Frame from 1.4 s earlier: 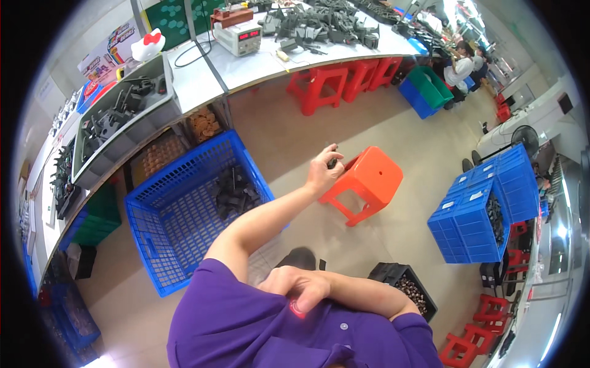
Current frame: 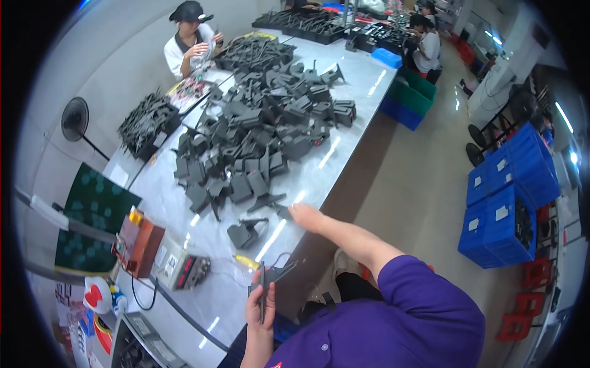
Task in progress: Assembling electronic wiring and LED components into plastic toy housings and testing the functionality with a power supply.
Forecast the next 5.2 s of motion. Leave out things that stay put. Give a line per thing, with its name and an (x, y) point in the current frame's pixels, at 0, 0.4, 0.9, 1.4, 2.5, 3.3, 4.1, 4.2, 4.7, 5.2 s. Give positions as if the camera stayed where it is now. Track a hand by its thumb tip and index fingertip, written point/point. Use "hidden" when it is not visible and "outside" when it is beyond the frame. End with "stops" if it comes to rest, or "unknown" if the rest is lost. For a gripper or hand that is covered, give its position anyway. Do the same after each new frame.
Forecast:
gray plastic piece with long stem: (265, 279) (322, 192) (344, 110) (260, 82) (217, 83) (210, 86) (206, 85) (207, 84) (208, 83) (214, 79)
flat gray forked plastic piece: (282, 212) (347, 171) (390, 114) (315, 59) (248, 54) (228, 68) (228, 65) (228, 64) (195, 65) hidden
left hand: (260, 288)/(258, 272) (319, 191)/(318, 181) (340, 110)/(339, 109) (257, 86)/(257, 84) (216, 86)/(213, 86) (211, 89)/(207, 90) (207, 87)/(203, 89) (208, 87)/(203, 88) (209, 85)/(205, 86) (215, 80)/(211, 81)
right hand: (297, 217)/(292, 209) (352, 180)/(348, 173) (390, 127)/(385, 122) (321, 68)/(315, 66) (253, 56)/(250, 57) (233, 67)/(232, 69) (232, 64)/(235, 64) (233, 63)/(235, 64) (233, 53)/(232, 58) (259, 48)/(256, 53)

